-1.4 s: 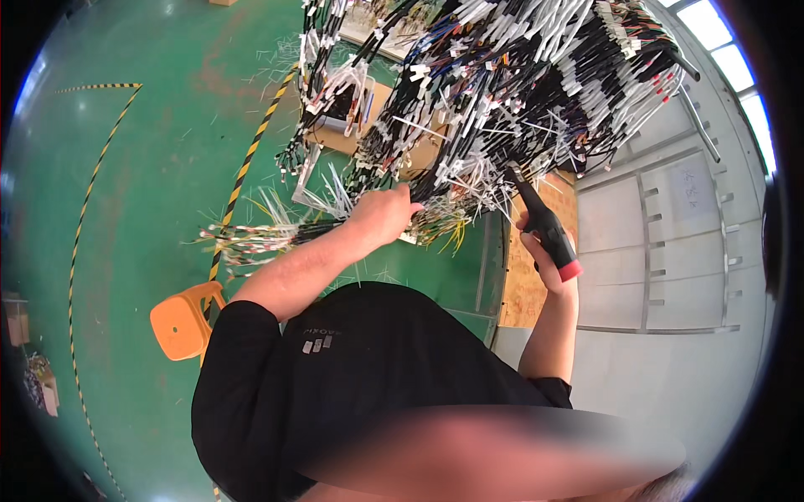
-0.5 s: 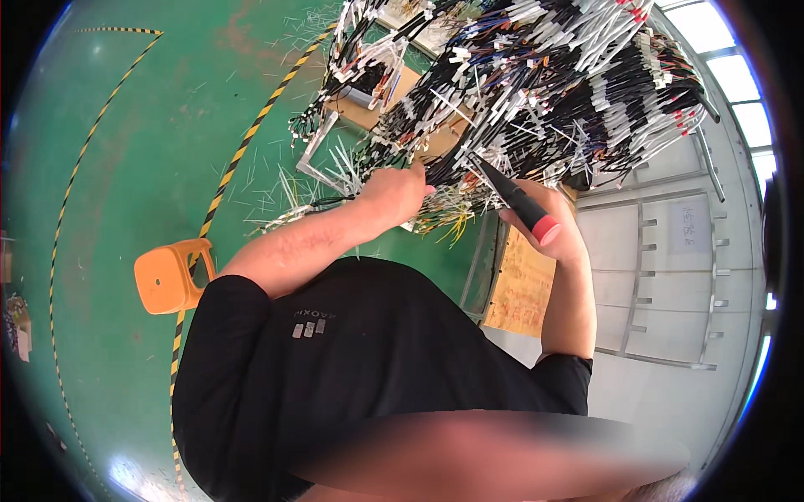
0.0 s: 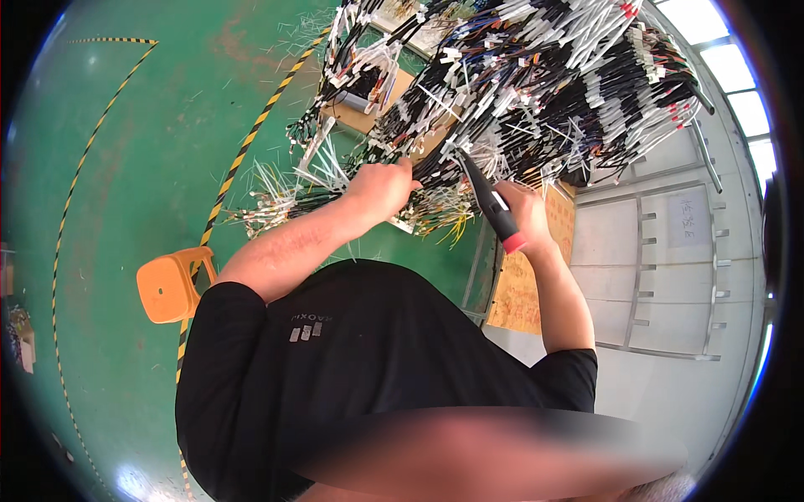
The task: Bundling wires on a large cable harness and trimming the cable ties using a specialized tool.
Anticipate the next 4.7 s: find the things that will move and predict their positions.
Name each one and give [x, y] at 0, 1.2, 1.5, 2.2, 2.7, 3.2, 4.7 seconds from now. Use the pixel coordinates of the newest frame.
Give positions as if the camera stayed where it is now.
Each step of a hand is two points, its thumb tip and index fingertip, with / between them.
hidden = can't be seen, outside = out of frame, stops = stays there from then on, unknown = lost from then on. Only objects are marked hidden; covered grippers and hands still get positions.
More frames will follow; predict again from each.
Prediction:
black cable tie gun with red cap: [492, 205] [515, 210] [501, 217] [548, 176] [546, 102] [527, 82] [496, 99]
black wire harness bundle with white ties: [435, 161] [430, 168] [434, 171] [450, 156] [459, 154] [484, 170] [478, 169]
left hand: [417, 186]/[397, 177] [419, 190]/[394, 184] [419, 194]/[396, 182] [423, 182]/[417, 176] [421, 184]/[425, 166] [439, 200]/[444, 176] [439, 202]/[443, 178]
right hand: [490, 206]/[497, 195] [497, 223]/[492, 195] [480, 228]/[487, 213] [526, 186]/[532, 171] [537, 131]/[532, 104] [529, 115]/[541, 119] [514, 125]/[516, 111]

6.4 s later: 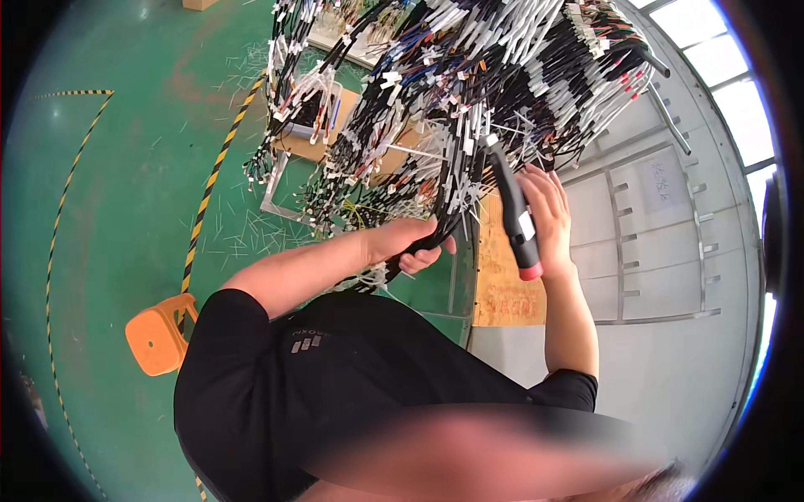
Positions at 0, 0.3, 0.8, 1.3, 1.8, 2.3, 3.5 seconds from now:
black cable tie gun with red cap: [514, 211] [521, 178] [473, 137] [476, 137] [478, 183] [453, 236] [355, 262]
black wire harness bundle with white ties: [448, 201] [423, 177] [403, 175] [400, 171] [401, 171] [367, 193] [344, 214]
left hand: [435, 220]/[449, 250] [427, 210]/[424, 223] [403, 196]/[411, 200] [394, 194]/[390, 176] [381, 207]/[387, 177] [368, 186]/[379, 202] [288, 304]/[275, 262]
right hand: [516, 204]/[514, 179] [501, 197]/[504, 175] [469, 161]/[464, 140] [469, 166]/[464, 144] [462, 200]/[477, 196] [430, 255]/[430, 205] [343, 291]/[330, 276]

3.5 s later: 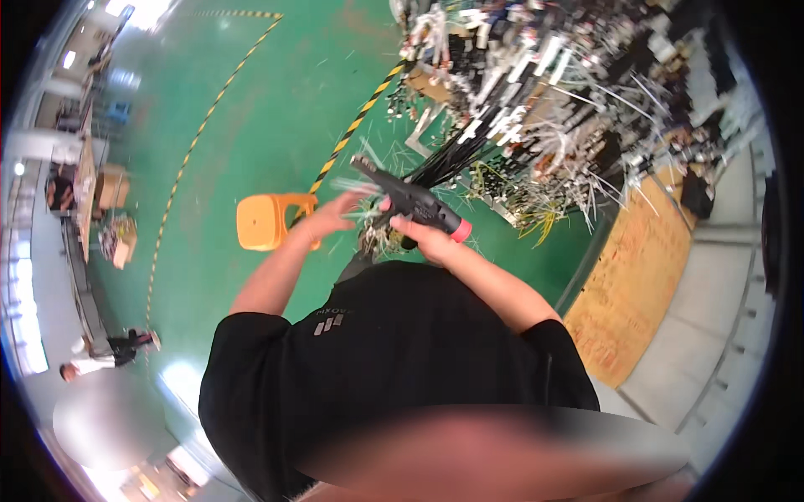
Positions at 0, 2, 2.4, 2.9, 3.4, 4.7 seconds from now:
black cable tie gun with red cap: [415, 202] [432, 235] [452, 232] [444, 219] [444, 210] [433, 234]
black wire harness bundle with white ties: [446, 161] [373, 138] [371, 144] [361, 147] [360, 158] [348, 176]
left hand: [356, 221]/[363, 182] [285, 207]/[313, 221] [283, 215]/[311, 244] [268, 236]/[309, 263] [273, 246]/[315, 264] [257, 258]/[305, 274]
right hand: [390, 224]/[384, 205] [404, 250]/[407, 220] [423, 242]/[432, 216] [417, 229]/[419, 214] [418, 226]/[422, 213] [416, 234]/[422, 218]

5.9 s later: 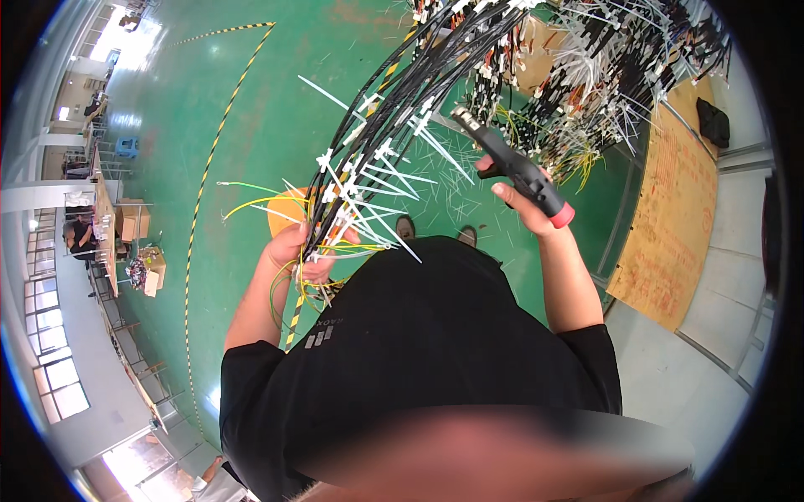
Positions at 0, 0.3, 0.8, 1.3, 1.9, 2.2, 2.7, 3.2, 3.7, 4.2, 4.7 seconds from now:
black cable tie gun with red cap: [519, 171] [498, 169] [495, 184] [491, 188] [463, 187] [466, 179] [465, 202] [509, 194] [465, 185] [462, 199] [472, 212]
left hand: [299, 224]/[356, 241] [302, 226]/[357, 245] [304, 224]/[359, 248] [304, 225]/[360, 249] [312, 233]/[366, 255] [313, 236]/[366, 257] [303, 231]/[361, 256] [303, 257]/[359, 249] [294, 258]/[353, 272] [281, 271]/[343, 297] [296, 269]/[354, 294]
right hand: [489, 188]/[486, 162] [471, 188]/[465, 163] [471, 197]/[464, 171] [464, 202]/[457, 173] [438, 197]/[435, 161] [441, 189]/[437, 156] [449, 201]/[449, 176] [484, 204]/[480, 178] [445, 205]/[433, 171] [441, 220]/[427, 183] [443, 227]/[450, 212]

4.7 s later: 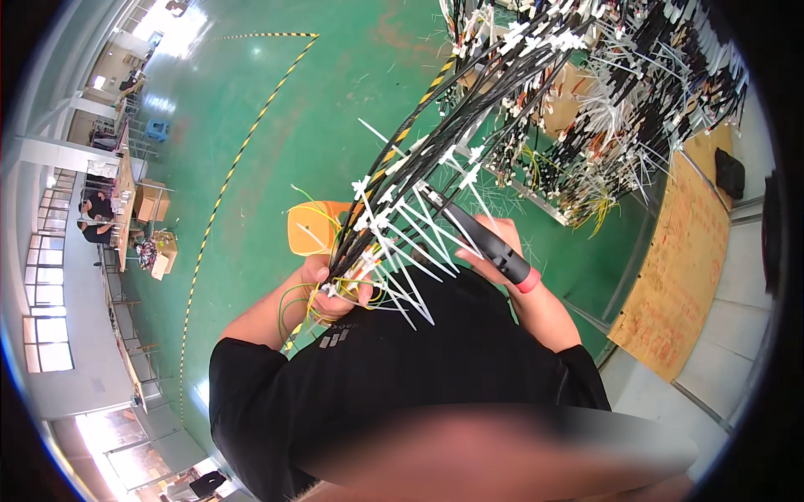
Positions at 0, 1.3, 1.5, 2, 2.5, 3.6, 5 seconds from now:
black cable tie gun with red cap: [486, 243] [525, 228] [529, 221] [529, 209] [506, 237] [517, 226] [511, 220]
left hand: [315, 273]/[366, 304] [324, 279]/[380, 287] [324, 281]/[380, 287] [326, 283]/[380, 291] [319, 281]/[375, 290] [317, 284]/[372, 279] [313, 283]/[374, 288]
right hand: [457, 254]/[466, 241] [500, 244]/[494, 216] [502, 234]/[497, 205] [500, 227]/[490, 196] [483, 252]/[477, 222] [480, 245]/[481, 210] [498, 247]/[478, 210]

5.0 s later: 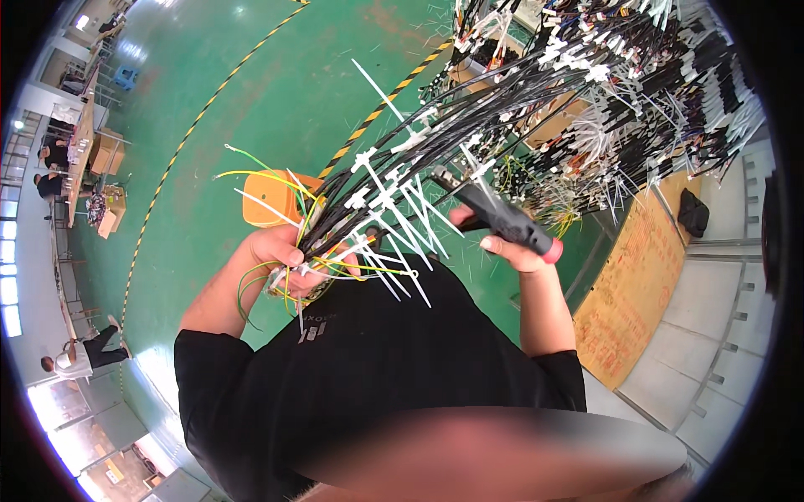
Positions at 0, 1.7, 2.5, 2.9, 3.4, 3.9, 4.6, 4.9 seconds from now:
black cable tie gun with red cap: [501, 218] [497, 218] [499, 220] [490, 222] [504, 216] [505, 223] [508, 221] [503, 239]
left hand: [295, 259]/[354, 270] [288, 262]/[349, 272] [287, 263]/[346, 273] [288, 263]/[349, 273] [282, 258]/[351, 270] [282, 256]/[347, 269] [306, 262]/[360, 253] [317, 267]/[351, 242]
right hand: [485, 243]/[468, 203] [468, 233]/[470, 193] [468, 235]/[470, 194] [460, 234]/[463, 202] [471, 232]/[472, 186] [473, 240]/[474, 199] [487, 245]/[481, 211] [480, 255]/[481, 227]

